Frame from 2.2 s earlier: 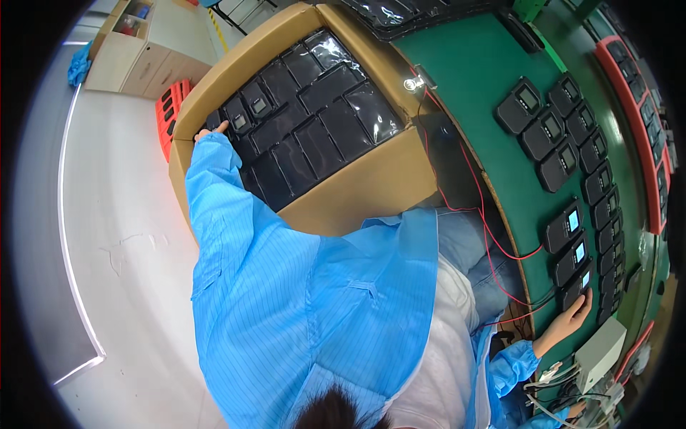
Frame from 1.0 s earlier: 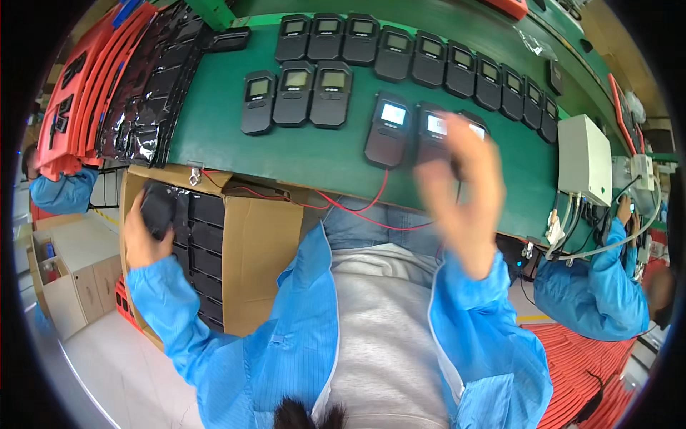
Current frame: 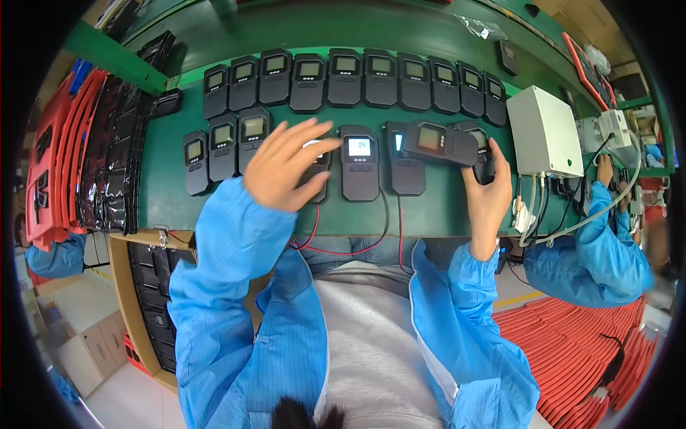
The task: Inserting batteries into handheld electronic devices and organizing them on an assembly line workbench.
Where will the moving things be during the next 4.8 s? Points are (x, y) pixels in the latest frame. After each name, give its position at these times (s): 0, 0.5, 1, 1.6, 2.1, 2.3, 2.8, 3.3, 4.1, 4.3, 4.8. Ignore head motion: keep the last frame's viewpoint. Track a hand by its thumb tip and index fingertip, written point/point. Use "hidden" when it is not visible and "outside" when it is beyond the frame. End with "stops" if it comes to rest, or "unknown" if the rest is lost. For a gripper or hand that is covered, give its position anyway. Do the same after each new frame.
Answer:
black handheld device: (406, 166) (406, 166) (406, 166) (406, 166) (396, 157) (398, 159) (412, 158) (444, 29) stops
black handheld device: (439, 143) (439, 127) (439, 127) (451, 139) stops
black handheld device: (475, 143) (482, 164) (475, 147) (480, 137) (482, 157) stops
black handheld device: (485, 169) (504, 172) (505, 166) (505, 159) stops
black handheld device: hidden hidden hidden hidden hidden hidden hidden hidden (142, 320) (121, 287) (344, 183)
yellow and green wired battery pair: hidden hidden hidden hidden hidden hidden hidden (422, 173) (427, 169) (414, 169) (405, 164)
left hand: (318, 172)/(334, 139) (145, 252)/(138, 251) (150, 245)/(141, 247) (150, 274)/(144, 282) (156, 248)/(144, 251) (148, 256)/(135, 258) (152, 297)/(144, 305) (155, 309)/(146, 318) (148, 312)/(140, 323) (138, 285)/(107, 291) (323, 209)/(338, 164)
right hand: (471, 167)/(496, 144) (498, 177)/(520, 169) (466, 163)/(481, 132) (450, 150)/(470, 136) (396, 175)/(425, 145) (401, 175)/(427, 152) (455, 151)/(431, 148) (453, 38)/(452, 37) (430, 162)/(423, 145) (425, 159)/(398, 151) (415, 186)/(414, 149)

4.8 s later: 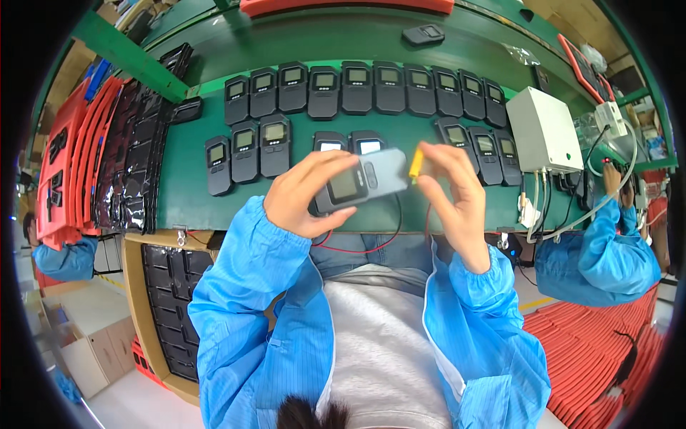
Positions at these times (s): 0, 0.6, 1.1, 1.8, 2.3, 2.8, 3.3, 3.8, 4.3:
black handheld device: (362, 180) (354, 209) (352, 216) (345, 209) (446, 167) (428, 165) (428, 170) (433, 166) (436, 176)
black plastic tray: (174, 306) (174, 306) (174, 306) (174, 306) (174, 306) (185, 302) (73, 210) (119, 152) (124, 154)
yellow and green wired battery pair: (416, 165) (379, 206) (376, 218) (372, 215) hidden hidden hidden hidden hidden
left hand: (343, 206)/(356, 163) (343, 213)/(363, 217) (346, 222)/(360, 230) (354, 229)/(357, 235) (137, 264)/(123, 261) (194, 320)/(189, 321) (75, 201)/(71, 200) (155, 143)/(141, 132) (164, 165)/(154, 148)
right hand: (426, 181)/(424, 148) (391, 231)/(376, 200) (381, 245)/(387, 214) (375, 245)/(369, 218) (448, 185)/(446, 161) (434, 174)/(438, 154) (437, 178)/(449, 152) (446, 176)/(463, 153) (452, 184)/(462, 163)

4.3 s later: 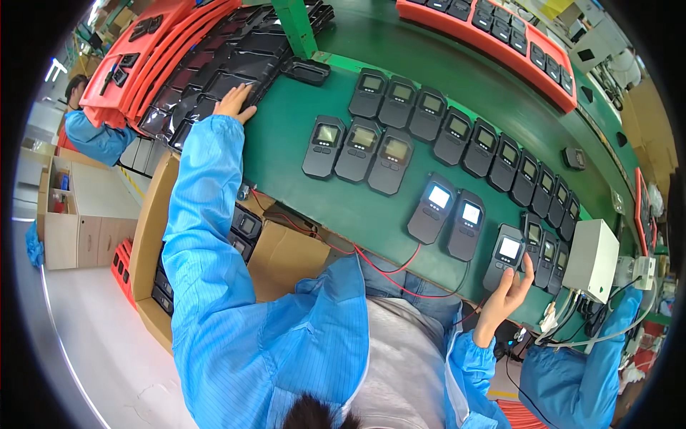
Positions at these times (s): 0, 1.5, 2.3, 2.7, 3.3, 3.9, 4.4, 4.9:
black handheld device: (466, 225) (466, 225) (485, 248) (477, 250) (532, 139) (564, 143) stops
black handheld device: (390, 162) (390, 162) (390, 162) (390, 162) (390, 162) (404, 158) (435, 218) (435, 236)
black plastic tray: (220, 75) (249, 80) stops
green wired battery pair: hidden hidden hidden hidden (456, 229) (458, 227) (453, 225) (448, 254)
left hand: (249, 107)/(248, 85) (419, 238)/(460, 192) (451, 275)/(497, 223) (443, 281)/(499, 226) (404, 184)/(406, 140) (401, 182)/(402, 145) (433, 256)/(425, 170) (423, 279)/(435, 193)
right hand: (510, 269)/(525, 256) outside (499, 267)/(508, 247) (453, 257)/(454, 244) (535, 141)/(518, 139) (453, 242)/(468, 227) (454, 250)/(463, 227) (443, 280)/(466, 253)

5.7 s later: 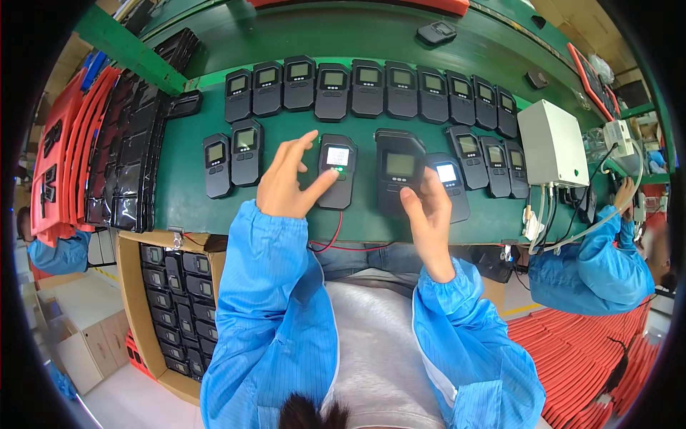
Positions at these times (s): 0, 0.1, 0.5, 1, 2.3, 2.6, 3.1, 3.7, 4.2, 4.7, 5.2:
black handheld device: (337, 171) (337, 171) (332, 168) (335, 171) (312, 22) stops
black handheld device: (450, 186) (450, 186) (450, 186) (450, 186) (450, 186) (450, 186) (450, 186) (450, 186) (450, 186) (450, 186) (424, 165)
black handheld device: (245, 152) (245, 152) (245, 152) (245, 152) hidden (246, 150) (307, 186) (318, 204) (334, 212) (282, 197) (283, 181)
yellow and green wired battery pair: hidden hidden hidden hidden (386, 201) (348, 206) (355, 205) (349, 209) (360, 236) hidden hidden
left hand: (339, 186)/(318, 136) (347, 185)/(322, 131) (350, 199)/(322, 142) (351, 214)/(318, 152) (275, 104)/(261, 87) (261, 182)/(243, 155) (307, 204)/(285, 167) (344, 248)/(312, 173) (346, 270)/(333, 171) (301, 200)/(283, 169) (307, 187)/(289, 150)
right hand: (403, 191)/(404, 166) (403, 189)/(404, 165) (400, 189)/(405, 165) (394, 193)/(408, 156) (395, 216)/(382, 186) (364, 218)/(350, 189) (370, 215)/(355, 193) (365, 227)/(364, 200) (368, 254)/(364, 229) (421, 208)/(420, 185) (389, 197)/(398, 165)

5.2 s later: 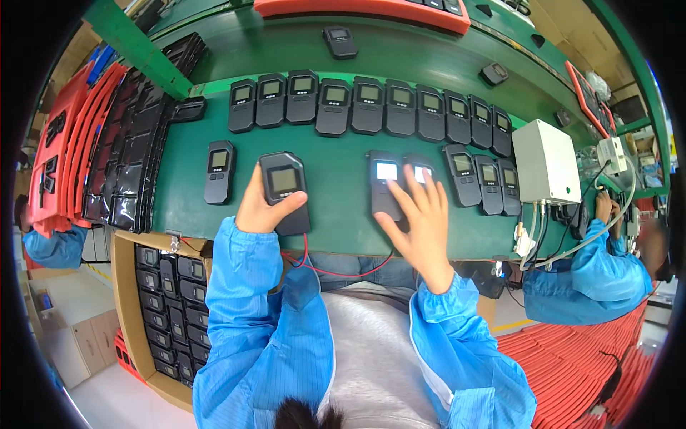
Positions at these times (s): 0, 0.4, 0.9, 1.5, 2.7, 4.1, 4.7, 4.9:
black handheld device: (421, 182) (385, 174) (386, 183) stops
black handheld device: (386, 186) (347, 180) stops
black handheld device: (220, 172) (220, 172) (220, 172) (220, 172) (220, 172) (220, 172) (266, 152) (268, 151)
black handheld device: hidden hidden hidden hidden (194, 265) (195, 183) (236, 154) (238, 154)
black handheld device: hidden hidden hidden hidden hidden (174, 167) (207, 145) (208, 143)
left hand: (308, 199)/(291, 162) (312, 195)/(295, 157) (284, 201)/(269, 170) (189, 269)/(172, 265) (197, 259)/(187, 263) (175, 189)/(153, 179) (260, 174)/(231, 140) (228, 172)/(206, 148)
right hand: (386, 213)/(397, 182) (356, 210)/(362, 178) (442, 203)/(452, 176) (438, 189)/(452, 165) unknown

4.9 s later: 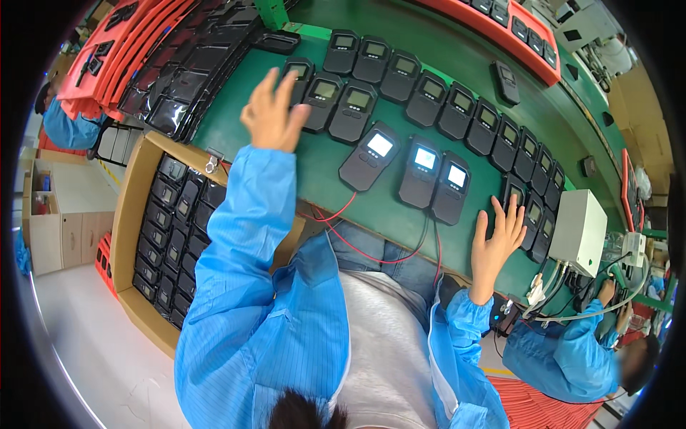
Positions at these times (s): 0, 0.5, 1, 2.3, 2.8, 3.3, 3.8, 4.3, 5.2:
black handheld device: (451, 188) (451, 188) (451, 188) (451, 188) (451, 188) (451, 188) (451, 188) (446, 202) (466, 208)
black handheld device: hidden hidden hidden (219, 109) (250, 106) (253, 105) (242, 87) (271, 86) (278, 79)
black handheld device: hidden hidden (184, 252) (177, 87) (207, 102) (234, 88) (241, 79) (250, 71) (256, 73)
left hand: (303, 113)/(289, 81) (203, 227)/(190, 218) (193, 242)/(185, 243) (160, 95)/(164, 97) (192, 107)/(184, 113) (252, 115)/(241, 96) (221, 90)/(220, 81) (274, 105)/(261, 73) (439, 195)/(436, 174)

